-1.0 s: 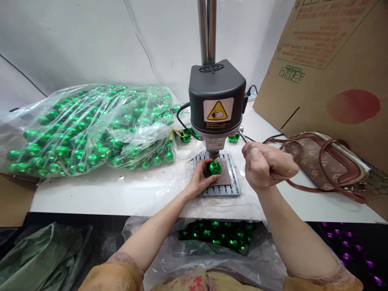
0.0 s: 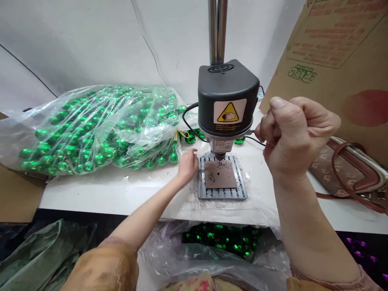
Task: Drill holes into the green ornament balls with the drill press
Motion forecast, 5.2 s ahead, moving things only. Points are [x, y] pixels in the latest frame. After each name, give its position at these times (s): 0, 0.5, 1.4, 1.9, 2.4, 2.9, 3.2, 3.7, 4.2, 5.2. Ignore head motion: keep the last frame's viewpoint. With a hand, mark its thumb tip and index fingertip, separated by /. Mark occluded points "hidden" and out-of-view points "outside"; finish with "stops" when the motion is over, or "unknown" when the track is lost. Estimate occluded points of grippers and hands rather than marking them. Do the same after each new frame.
drill press feed lever: [257, 132] [256, 133] [260, 135] [260, 136] [260, 135] [260, 130] [261, 129] [259, 137] [258, 141] [258, 135]
green ornament ball: [190, 137] [193, 136] [220, 170] [225, 174] [225, 172] [220, 169] [226, 173] [224, 173] stops
left hand: [199, 157]/[200, 155] [203, 137]/[199, 135] [220, 171]/[215, 159] [225, 177]/[219, 163] [227, 175]/[217, 165] [218, 167]/[213, 160] [225, 176]/[217, 162] stops
right hand: [272, 102]/[280, 137] [273, 105]/[283, 141] [278, 106]/[282, 142] [276, 107]/[282, 145] [276, 109]/[283, 145] [276, 82]/[280, 122] [271, 82]/[281, 123] [274, 111]/[279, 148] [272, 140]/[281, 167] [270, 112]/[279, 146]

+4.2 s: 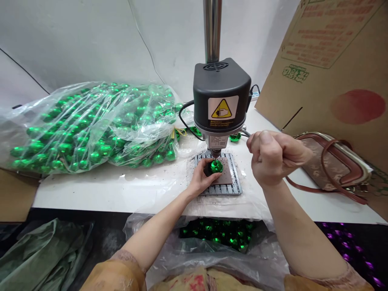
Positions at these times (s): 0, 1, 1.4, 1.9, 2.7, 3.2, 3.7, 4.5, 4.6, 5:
drill press feed lever: [250, 137] [250, 131] [248, 125] [245, 123] [246, 123] [250, 126] [251, 127] [252, 131] [251, 132] [250, 136]
green ornament ball: [216, 167] [215, 167] [224, 221] hidden hidden hidden hidden hidden hidden hidden
green ornament ball: hidden hidden hidden hidden [185, 147] [200, 161] [209, 163] [216, 167] stops
left hand: [222, 173]/[213, 161] [222, 172]/[213, 161] [227, 230]/[229, 214] [189, 146]/[193, 144] [184, 140]/[186, 139] [200, 158]/[196, 156] [213, 165]/[205, 159] [220, 174]/[214, 161] stops
right hand: [262, 135]/[271, 162] [260, 109]/[268, 141] [258, 89]/[266, 120] [258, 90]/[267, 121] [258, 90]/[265, 122] [261, 90]/[266, 123] [266, 82]/[268, 124] [266, 100]/[270, 137] [266, 107]/[269, 144] [263, 132]/[274, 158]

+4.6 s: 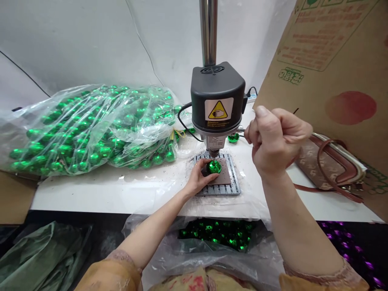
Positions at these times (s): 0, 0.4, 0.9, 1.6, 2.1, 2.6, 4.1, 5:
green ornament ball: [214, 167] [215, 167] [215, 168] [222, 194] hidden hidden hidden hidden
left hand: [218, 174]/[212, 162] [219, 174]/[213, 162] [218, 174]/[212, 162] [230, 203]/[220, 187] [193, 160]/[197, 159] [196, 131]/[194, 127] [214, 169]/[209, 157] [220, 175]/[213, 161]
right hand: [259, 109]/[264, 143] [257, 132]/[269, 157] [254, 143]/[263, 164] [256, 95]/[263, 128] [256, 99]/[263, 130] [256, 101]/[262, 134] [262, 98]/[266, 133] [259, 125]/[267, 155]

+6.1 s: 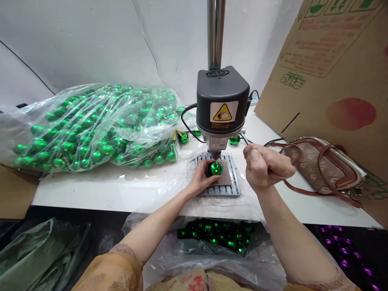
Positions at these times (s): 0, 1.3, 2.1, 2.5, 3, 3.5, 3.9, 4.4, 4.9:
drill press feed lever: [247, 143] [247, 127] [250, 130] [250, 130] [249, 134] [248, 136] [248, 140] [247, 141] [249, 130]
green ornament ball: [184, 137] hidden [211, 164] [217, 166] [216, 167] [217, 166] [216, 166] [217, 167] [228, 231]
left hand: [221, 176]/[214, 162] [194, 137]/[194, 132] [212, 168]/[209, 158] [219, 173]/[215, 161] [221, 173]/[216, 161] [221, 174]/[215, 162] [221, 174]/[215, 162] [220, 174]/[215, 161] [235, 248]/[232, 223]
right hand: [251, 153]/[263, 173] [260, 99]/[265, 129] [266, 94]/[267, 130] [270, 92]/[267, 130] [263, 117]/[268, 148] [261, 134]/[271, 159] [256, 143]/[266, 166] [254, 147]/[264, 169] [261, 101]/[267, 134]

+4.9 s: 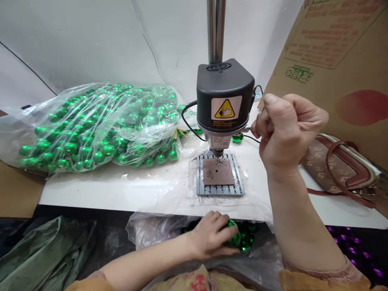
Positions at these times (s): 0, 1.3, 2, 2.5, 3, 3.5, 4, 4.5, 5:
drill press feed lever: [253, 128] [253, 128] [255, 132] [255, 130] [256, 131] [255, 134] [253, 137] [252, 140] [255, 127]
green ornament ball: hidden hidden [203, 162] [214, 163] [218, 167] [218, 167] [218, 167] [218, 167] [213, 176]
left hand: [238, 249]/[235, 224] [190, 137]/[191, 131] [205, 161]/[202, 152] [216, 168]/[212, 155] [222, 174]/[217, 159] [223, 173]/[217, 160] [223, 173]/[216, 161] [223, 173]/[216, 161] [223, 183]/[212, 172]
right hand: [267, 97]/[273, 132] [267, 101]/[272, 136] [269, 100]/[273, 136] [270, 101]/[274, 137] [271, 102]/[275, 138] [269, 117]/[271, 150] [263, 138]/[270, 164] [259, 148]/[270, 169] [266, 87]/[273, 127]

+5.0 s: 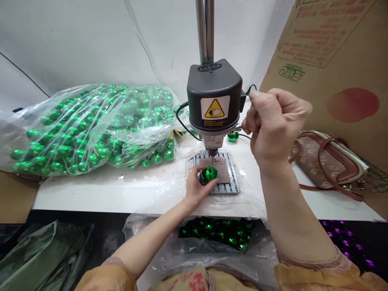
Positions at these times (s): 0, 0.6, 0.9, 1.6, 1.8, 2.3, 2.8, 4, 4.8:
drill press feed lever: [244, 126] [243, 128] [243, 126] [241, 124] [242, 125] [245, 130] [247, 130] [243, 136] [243, 139]
green ornament ball: hidden hidden hidden [188, 137] [189, 148] [203, 162] [211, 165] stops
left hand: [218, 182]/[208, 171] [183, 168]/[181, 167] [186, 148]/[189, 147] [194, 136]/[193, 130] [187, 142]/[190, 140] [203, 162]/[201, 155] [215, 168]/[210, 158] [219, 171]/[213, 158] [219, 171]/[213, 158]
right hand: [253, 87]/[262, 125] [254, 92]/[260, 127] [253, 93]/[259, 128] [253, 96]/[260, 131] [254, 95]/[259, 131] [256, 94]/[262, 130] [259, 94]/[263, 132] [256, 133]/[268, 157] [250, 148]/[262, 166]

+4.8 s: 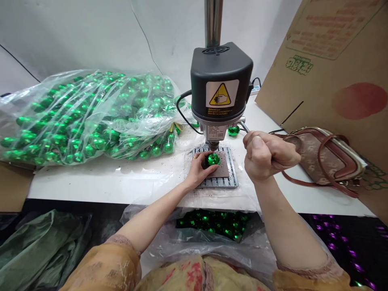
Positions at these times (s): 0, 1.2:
drill press feed lever: [247, 131] [249, 118]
left hand: [218, 165]/[212, 152] [187, 137]/[191, 136]
right hand: [254, 140]/[264, 160] [265, 85]/[268, 123]

